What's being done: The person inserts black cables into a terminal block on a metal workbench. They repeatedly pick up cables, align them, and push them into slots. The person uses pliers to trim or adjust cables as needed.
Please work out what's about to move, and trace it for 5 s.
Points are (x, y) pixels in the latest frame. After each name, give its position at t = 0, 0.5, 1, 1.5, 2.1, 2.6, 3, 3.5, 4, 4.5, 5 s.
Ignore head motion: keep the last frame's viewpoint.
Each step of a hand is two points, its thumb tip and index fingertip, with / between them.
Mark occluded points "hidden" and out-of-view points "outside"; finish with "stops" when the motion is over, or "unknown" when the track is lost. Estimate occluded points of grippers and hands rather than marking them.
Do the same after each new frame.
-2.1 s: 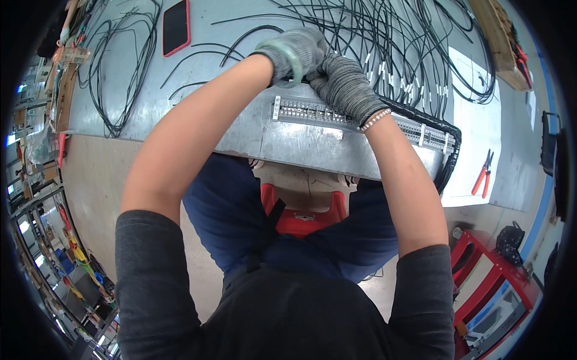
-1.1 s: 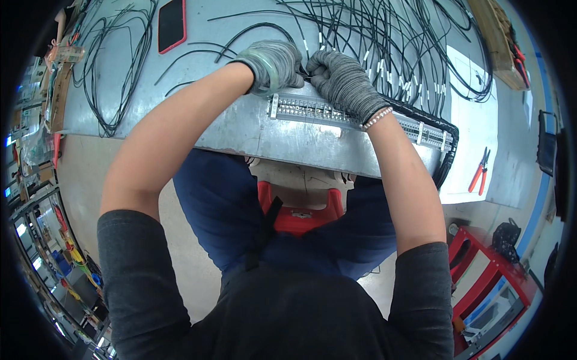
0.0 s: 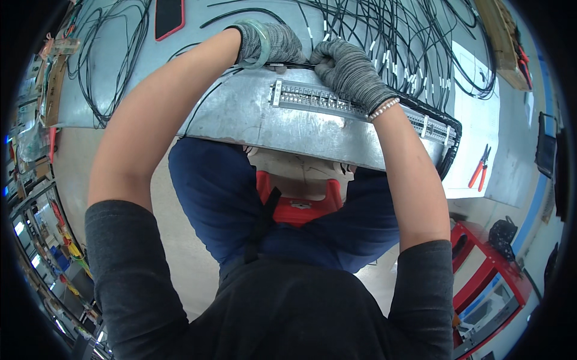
left hand: (296, 64)/(290, 61) (294, 59)/(292, 57) (282, 62)/(286, 51) (288, 64)/(290, 55) (290, 63)/(292, 56) (285, 64)/(289, 55) (286, 66)/(291, 57) (289, 70)/(291, 62) (287, 67)/(291, 58) (257, 47)/(264, 42) (262, 64)/(267, 48)
right hand: (323, 65)/(316, 63) (320, 65)/(315, 61) (315, 64)/(309, 60) (365, 129)/(382, 94) (377, 123)/(392, 96) (379, 123)/(393, 93) (455, 147)/(460, 134) (458, 143)/(461, 128) (341, 81)/(341, 74) (343, 87)/(342, 82) (319, 72)/(322, 65)

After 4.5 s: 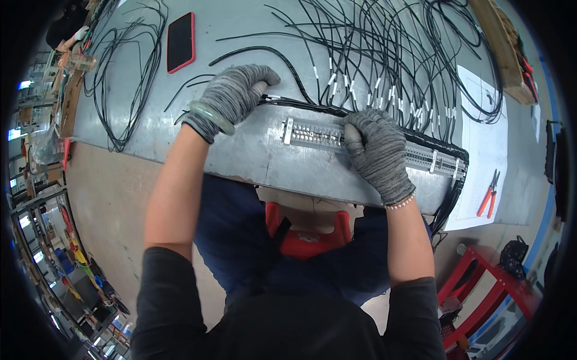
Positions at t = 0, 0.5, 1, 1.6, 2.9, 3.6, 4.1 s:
black cable harness with white labels: (383, 123) (375, 118) (373, 117) (370, 118) (365, 117) (367, 115) (374, 123)
left hand: (265, 87)/(272, 81) (270, 104)/(274, 88) (279, 106)/(276, 93) (271, 98)/(276, 91) (247, 104)/(246, 96) (245, 81)/(245, 69) (240, 70)/(232, 57)
right hand: (348, 128)/(348, 122) (325, 113)/(328, 105) (320, 112)/(323, 103) (323, 110)/(325, 101) (324, 110)/(325, 101) (326, 109)/(325, 101) (330, 107)/(326, 101)

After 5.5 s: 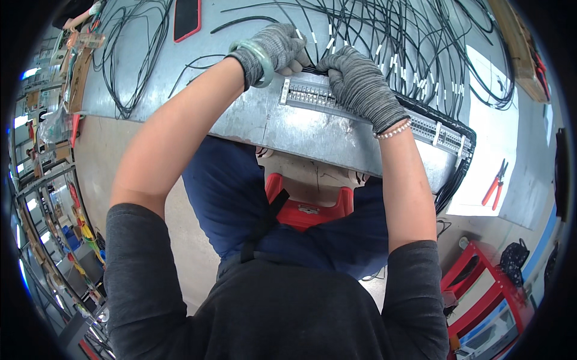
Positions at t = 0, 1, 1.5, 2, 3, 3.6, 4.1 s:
left hand: (309, 41)/(304, 46) (297, 58)/(308, 53) (314, 66)/(302, 69) (303, 75)/(296, 63) (298, 60)/(301, 56) (310, 49)/(306, 43) (302, 65)/(305, 57)
right hand: (330, 70)/(325, 67) (335, 68)/(327, 65) (332, 70)/(327, 66) (331, 70)/(324, 66) (331, 68)/(328, 62) (332, 69)/(324, 63) (343, 67)/(339, 61)

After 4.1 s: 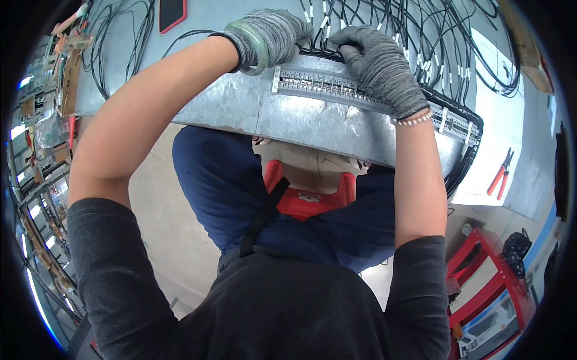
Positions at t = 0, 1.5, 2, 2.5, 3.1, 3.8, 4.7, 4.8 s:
black cable harness with white labels: (389, 76) (381, 68) (379, 65) (382, 66) (385, 69) stops
left hand: (294, 47)/(297, 39) (290, 51)/(298, 46) (271, 5)/outside (221, 61)/(233, 57) (260, 18)/(270, 27) (288, 39)/(292, 38) outside outside
right hand: (339, 48)/(334, 41) (305, 57)/(311, 51) (308, 60)/(313, 53) (311, 59)/(320, 52) stops

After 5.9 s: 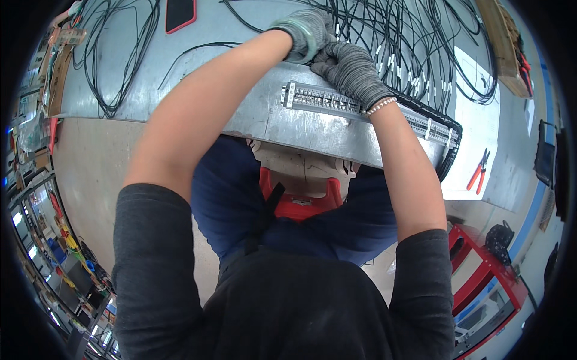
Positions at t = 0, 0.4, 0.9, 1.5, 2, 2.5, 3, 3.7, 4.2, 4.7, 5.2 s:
left hand: (330, 41)/(321, 34) (275, 59)/(272, 52) (295, 32)/(299, 23) (316, 36)/(308, 40) (303, 51)/(304, 40) (279, 60)/(281, 53) (280, 59)/(277, 55) (273, 60)/(274, 47) (270, 55)/(273, 46) (279, 36)/(281, 31) (282, 53)/(276, 49)

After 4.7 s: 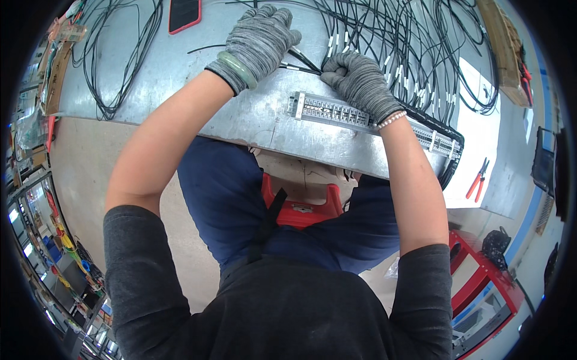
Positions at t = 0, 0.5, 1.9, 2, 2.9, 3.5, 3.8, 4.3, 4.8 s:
left hand: (285, 42)/(288, 36) (288, 60)/(282, 55) (323, 63)/(336, 42) (308, 62)/(320, 49) (303, 77)/(298, 65) (300, 67)/(302, 62) (302, 65)/(308, 57) (301, 62)/(302, 50) (299, 65)/(299, 49)
right hand: (324, 79)/(329, 74) (325, 79)/(329, 74) (326, 77)/(331, 74) (325, 79)/(330, 76) (324, 78)/(328, 76) (324, 78)/(327, 72) (324, 74)/(318, 67) stops

